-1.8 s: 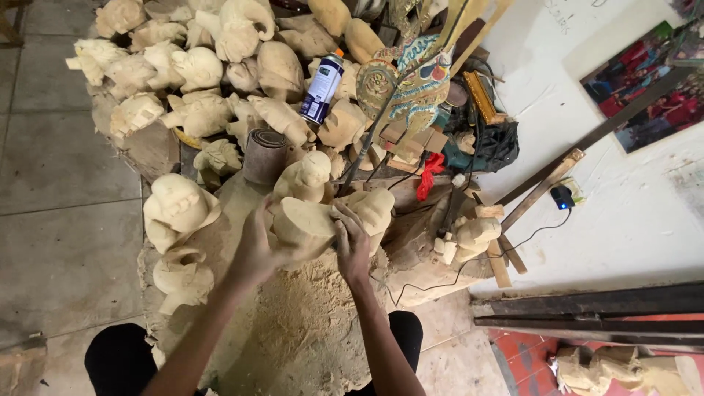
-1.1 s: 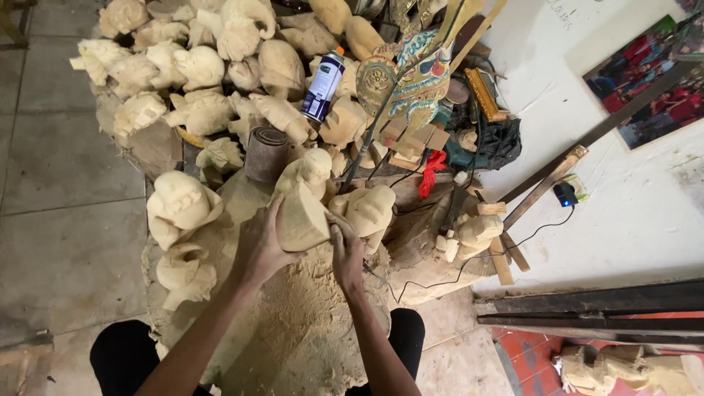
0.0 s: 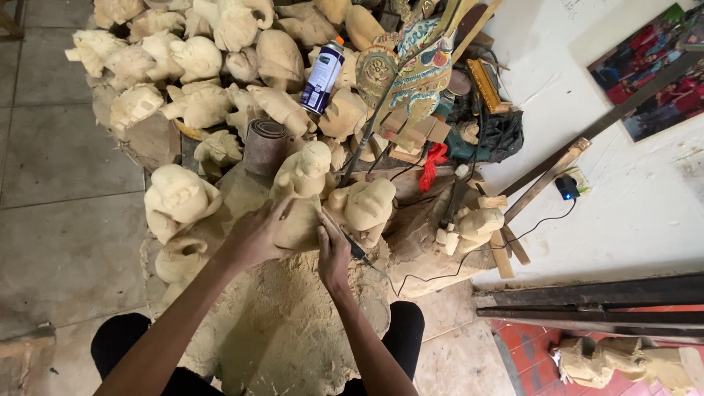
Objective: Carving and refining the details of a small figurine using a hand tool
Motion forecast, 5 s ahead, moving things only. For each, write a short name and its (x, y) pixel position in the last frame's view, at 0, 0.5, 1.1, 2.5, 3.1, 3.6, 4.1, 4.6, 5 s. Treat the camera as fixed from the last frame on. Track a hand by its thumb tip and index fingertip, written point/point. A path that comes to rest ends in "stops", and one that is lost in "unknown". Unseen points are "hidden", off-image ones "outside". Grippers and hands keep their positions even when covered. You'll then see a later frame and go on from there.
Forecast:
pale carved wooden figurine: (297, 225) (295, 226) (280, 224) (294, 238) (300, 232) (298, 233) (297, 237) (298, 232) (292, 235)
left hand: (290, 252)/(291, 194) (285, 252)/(283, 198) (278, 241)/(273, 194) (285, 248)/(295, 201) (287, 250)/(294, 203) (287, 244)/(295, 203) (286, 236)/(292, 210) (287, 249)/(289, 202) (284, 242)/(291, 199)
right hand: (319, 227)/(316, 213) (316, 230)/(316, 213) (294, 236)/(289, 223) (312, 225)/(306, 212) (317, 220)/(310, 206) (316, 217)/(311, 212) (315, 222)/(309, 211) (318, 225)/(311, 215) (305, 229)/(298, 220)

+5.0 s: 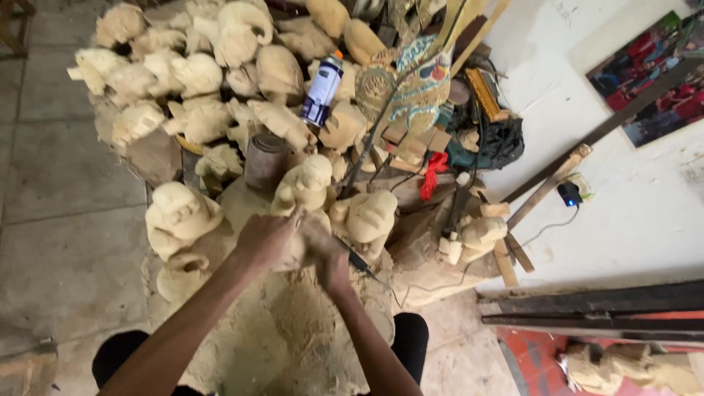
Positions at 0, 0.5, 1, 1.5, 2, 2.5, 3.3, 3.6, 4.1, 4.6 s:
small piece of sandpaper: hidden hidden hidden hidden hidden hidden hidden (314, 217) (299, 228) (299, 223)
left hand: (289, 251)/(296, 208) (287, 255)/(289, 216) (280, 237)/(293, 217) (280, 234)/(293, 214) (279, 232)/(294, 209) (278, 236)/(285, 212) (283, 227)/(284, 209) (287, 256)/(284, 213) stops
right hand: (310, 238)/(303, 229) (311, 228)/(302, 222) (311, 232)/(307, 227) (318, 222)/(308, 220) (321, 226)/(316, 220) (318, 233)/(311, 223) (314, 231)/(305, 242) (317, 230)/(313, 220) (296, 247)/(290, 236) (307, 231)/(297, 242)

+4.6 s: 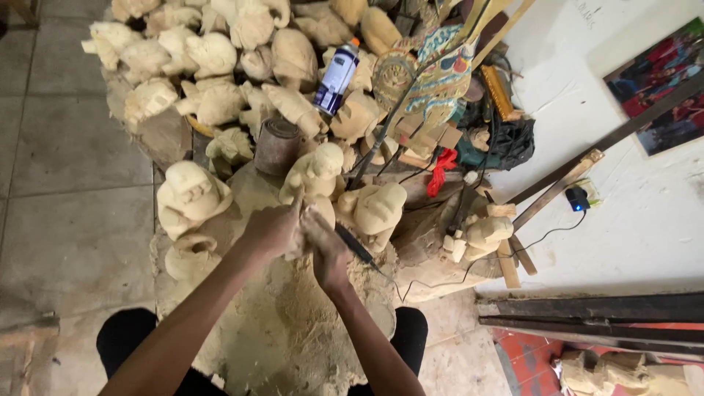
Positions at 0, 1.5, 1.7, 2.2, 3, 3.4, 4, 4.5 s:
small piece of sandpaper: (309, 213) (317, 217) (323, 214) (340, 206) (330, 201) (333, 197) (308, 220) (308, 215)
left hand: (294, 244)/(297, 193) (288, 240)/(301, 202) (286, 245)/(298, 204) (281, 240)/(301, 201) (281, 231)/(306, 202) (276, 233)/(298, 198) (278, 234)/(301, 202) (279, 230)/(295, 207)
right hand: (317, 222)/(307, 232) (325, 226)/(319, 228) (326, 224)/(319, 217) (341, 212)/(335, 206) (329, 210)/(323, 204) (328, 214)/(320, 207) (315, 227)/(307, 218) (316, 223)/(310, 216)

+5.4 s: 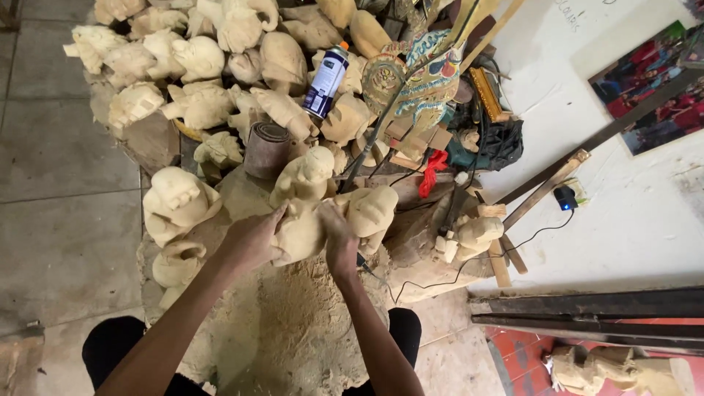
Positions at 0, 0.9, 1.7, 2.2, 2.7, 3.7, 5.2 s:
pale carved wooden figurine: (298, 234) (286, 237) (292, 237) (296, 251) (299, 247) (297, 247) (312, 240)
small piece of sandpaper: hidden (289, 226) hidden hidden hidden (313, 224) (320, 221)
left hand: (284, 256)/(283, 206) (297, 269)/(281, 249) (304, 267)/(273, 221) (303, 268)/(301, 208) (316, 265)/(297, 205) (314, 270)/(291, 208) (324, 264)/(307, 207)
right hand: (319, 213)/(308, 215) (286, 237)/(286, 229) (312, 239)/(302, 229) (296, 248)/(294, 240) (303, 241)/(298, 236) (309, 238)/(302, 235) (312, 237)/(309, 228)

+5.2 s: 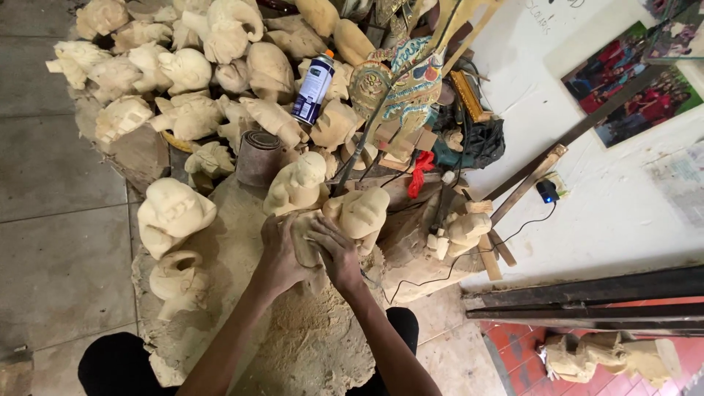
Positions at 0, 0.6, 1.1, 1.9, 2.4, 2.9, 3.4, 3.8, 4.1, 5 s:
pale carved wooden figurine: (307, 245) (305, 248) (307, 245) (305, 241) (302, 243) (302, 243) (305, 252) (305, 257) stops
small piece of sandpaper: (313, 225) (304, 231) (303, 222) (316, 221) (325, 217) (318, 221) (322, 218) hidden hidden hidden
left hand: (319, 268)/(300, 212) (317, 269)/(299, 215) (323, 268)/(304, 217) (316, 264)/(296, 205) (311, 266)/(286, 212) (319, 279)/(282, 217) (294, 283)/(283, 217) (280, 273)/(291, 214) (278, 273)/(301, 216) (314, 275)/(293, 209)
right hand: (307, 242)/(303, 233) (306, 243)/(297, 232) (306, 247)/(297, 241) (316, 248)/(311, 241) (322, 234)/(315, 228) (318, 230)/(312, 221) (322, 229)/(315, 217) (331, 231)/(325, 219) (313, 242)/(307, 233) (317, 241)/(307, 237)

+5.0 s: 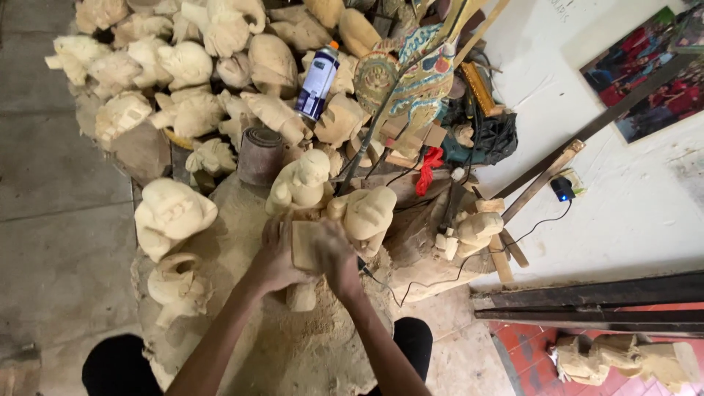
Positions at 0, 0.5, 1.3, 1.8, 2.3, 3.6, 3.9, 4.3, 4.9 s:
left hand: (316, 275)/(294, 208) (315, 276)/(298, 211) (311, 273)/(294, 212) (267, 279)/(275, 215) (282, 259)/(282, 224) (308, 260)/(306, 215) (306, 259)/(302, 210) (304, 264)/(297, 213) (304, 266)/(305, 216)

